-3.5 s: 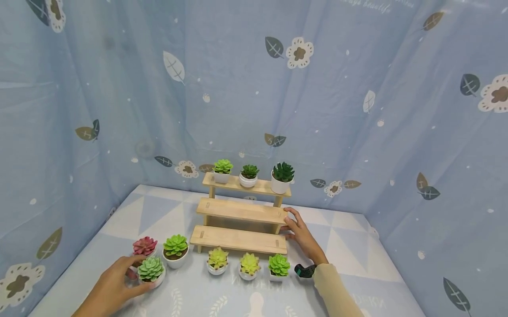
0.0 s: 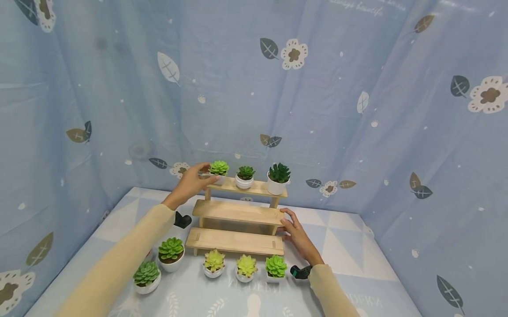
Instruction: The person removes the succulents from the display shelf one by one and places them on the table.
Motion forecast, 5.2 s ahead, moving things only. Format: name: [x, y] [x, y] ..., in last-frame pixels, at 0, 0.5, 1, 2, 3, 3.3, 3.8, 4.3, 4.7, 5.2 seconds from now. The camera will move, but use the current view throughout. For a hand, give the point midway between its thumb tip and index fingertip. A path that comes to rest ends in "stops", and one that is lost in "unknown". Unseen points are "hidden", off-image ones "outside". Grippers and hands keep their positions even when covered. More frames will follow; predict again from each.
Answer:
light green succulent in square white pot: [218, 172] [219, 172] [220, 173] [212, 175] [205, 190] [203, 193] [201, 201] [195, 210] [192, 217] [188, 227]
left hand: [213, 170] [215, 171] [215, 172] [207, 175] [199, 190] [197, 194] [195, 200] [189, 210] [185, 217] [182, 227]

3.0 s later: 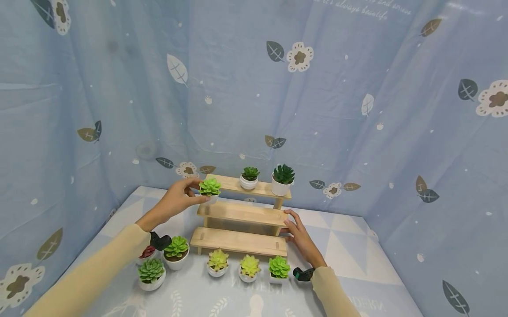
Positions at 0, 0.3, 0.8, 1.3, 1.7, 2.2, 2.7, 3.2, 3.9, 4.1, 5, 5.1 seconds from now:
light green succulent in square white pot: [210, 190] [208, 193] [206, 200] [200, 209] [197, 216] [193, 226] [190, 235] [186, 244] [185, 259] [188, 263] [193, 272] [192, 272]
left hand: [204, 190] [202, 193] [200, 200] [194, 209] [190, 216] [187, 225] [185, 235] [181, 244] [180, 260] [182, 265] [188, 272] [188, 272]

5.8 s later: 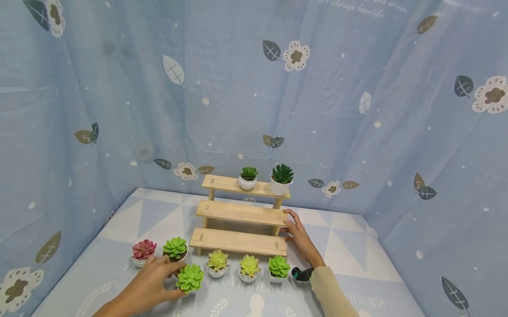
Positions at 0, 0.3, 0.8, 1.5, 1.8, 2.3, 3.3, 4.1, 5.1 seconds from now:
left hand: [185, 283] [186, 285] [185, 280] [192, 238] [199, 229] [204, 206] [223, 184] [238, 180] [246, 177]

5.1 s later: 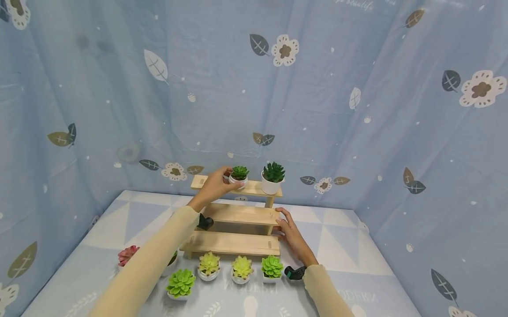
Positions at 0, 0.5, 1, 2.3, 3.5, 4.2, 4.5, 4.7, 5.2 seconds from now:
green succulent in ribbed round white pot: [239, 177] [237, 176] [235, 178] [226, 188] [220, 209] [214, 219] [215, 225] [215, 229] [214, 240]
left hand: [237, 177] [235, 176] [234, 177] [225, 188] [217, 208] [211, 219] [212, 224] [212, 228] [212, 239]

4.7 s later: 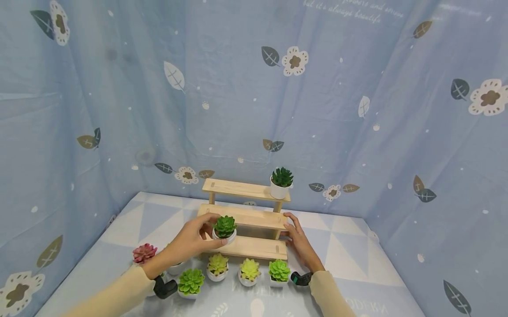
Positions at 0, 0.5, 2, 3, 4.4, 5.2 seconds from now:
green succulent in ribbed round white pot: [225, 230] [224, 240] [227, 276] [231, 286] [231, 292] [230, 292]
left hand: [222, 229] [222, 239] [227, 275] [229, 286] [229, 296] [231, 270]

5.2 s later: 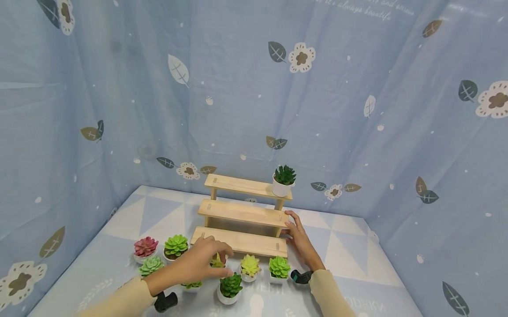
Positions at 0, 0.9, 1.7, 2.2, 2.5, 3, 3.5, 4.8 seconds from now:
left hand: [232, 266] [240, 222] [256, 195] [267, 187] [271, 184] [278, 180] stops

